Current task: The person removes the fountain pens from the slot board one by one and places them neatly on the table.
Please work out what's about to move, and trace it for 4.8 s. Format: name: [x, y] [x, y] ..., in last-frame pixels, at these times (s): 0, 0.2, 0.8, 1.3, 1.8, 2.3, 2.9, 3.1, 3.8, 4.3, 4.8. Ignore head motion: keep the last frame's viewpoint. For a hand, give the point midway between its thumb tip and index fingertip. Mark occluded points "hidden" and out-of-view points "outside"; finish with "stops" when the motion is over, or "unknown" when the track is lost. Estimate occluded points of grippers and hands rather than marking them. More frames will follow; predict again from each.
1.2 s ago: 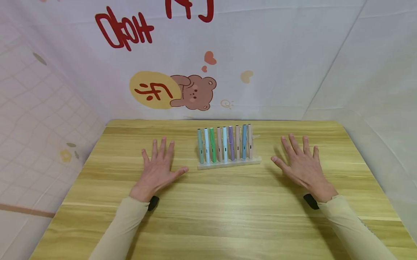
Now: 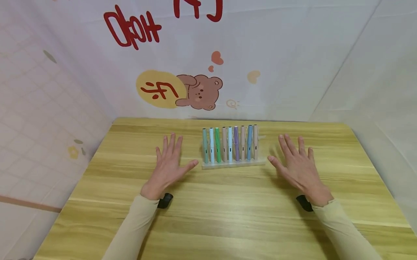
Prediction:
pale pink fountain pen: [256, 142] [256, 142] [256, 142] [256, 142] [256, 143] [255, 143] [258, 137] [260, 136] [272, 140] [276, 148] [273, 157]
left hand: [188, 149] [190, 147] [198, 157] [203, 164] [204, 166] stops
right hand: [277, 147] [274, 147] [265, 147] [261, 147] [258, 150] [257, 151] [259, 145] [260, 143] [270, 148] [275, 155] [273, 163]

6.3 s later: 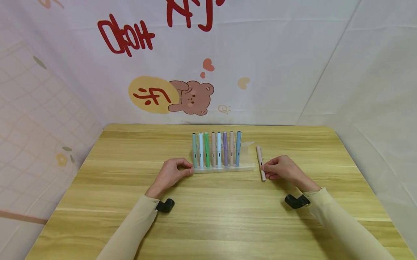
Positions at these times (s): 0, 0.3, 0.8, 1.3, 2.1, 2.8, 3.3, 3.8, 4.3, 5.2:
blue fountain pen: [238, 149] [238, 149] [238, 149] [238, 149] [238, 149] [238, 148] [238, 147] [239, 146] [242, 144] [256, 145]
right hand: [263, 171] [263, 170] [265, 168] [261, 159] [241, 154] [239, 155] [239, 153] [239, 151] [242, 148] [256, 151]

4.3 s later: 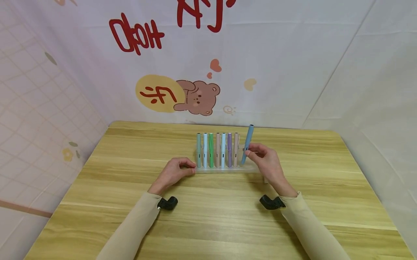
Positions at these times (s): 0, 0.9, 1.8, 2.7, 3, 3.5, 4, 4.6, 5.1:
blue fountain pen: [247, 145] [262, 147] [273, 151] [277, 157] [277, 161] [274, 165] stops
right hand: [246, 150] [261, 153] [274, 156] [279, 162] [278, 164] [275, 168] [273, 170] stops

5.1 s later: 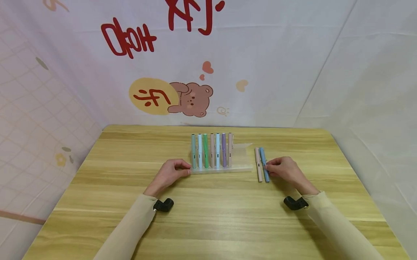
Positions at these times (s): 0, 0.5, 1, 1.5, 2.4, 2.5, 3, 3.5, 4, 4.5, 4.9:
pale pink fountain pen: [230, 150] [230, 150] [230, 150] [230, 150] [230, 150] [230, 150] [231, 151] [231, 150] [233, 148] [237, 147] [244, 147]
right hand: [266, 169] [266, 168] [268, 168] [262, 158] [233, 157] [232, 157] [231, 157] [231, 156] [233, 153] [237, 152] [244, 151]

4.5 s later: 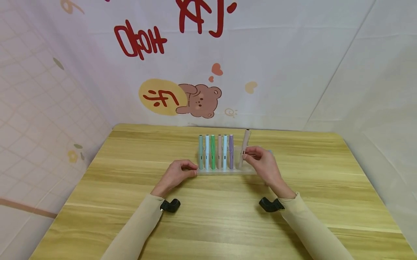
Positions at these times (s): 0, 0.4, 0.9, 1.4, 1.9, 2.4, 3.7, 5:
pale pink fountain pen: [244, 149] [252, 149] [265, 150] [277, 153] [282, 157] [284, 161] [280, 167] [280, 169]
right hand: [244, 154] [252, 154] [264, 156] [276, 160] [283, 162] [287, 165] [282, 171] [281, 172]

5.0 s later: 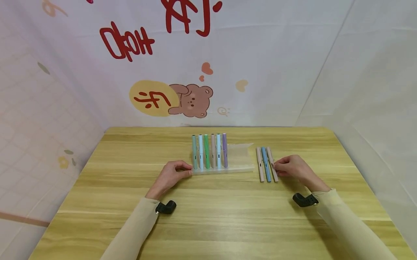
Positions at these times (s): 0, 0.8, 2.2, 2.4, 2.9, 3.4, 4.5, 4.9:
right hand: [275, 168] [275, 167] [251, 155] [241, 156] [229, 155] [227, 156] [227, 154] [230, 153]

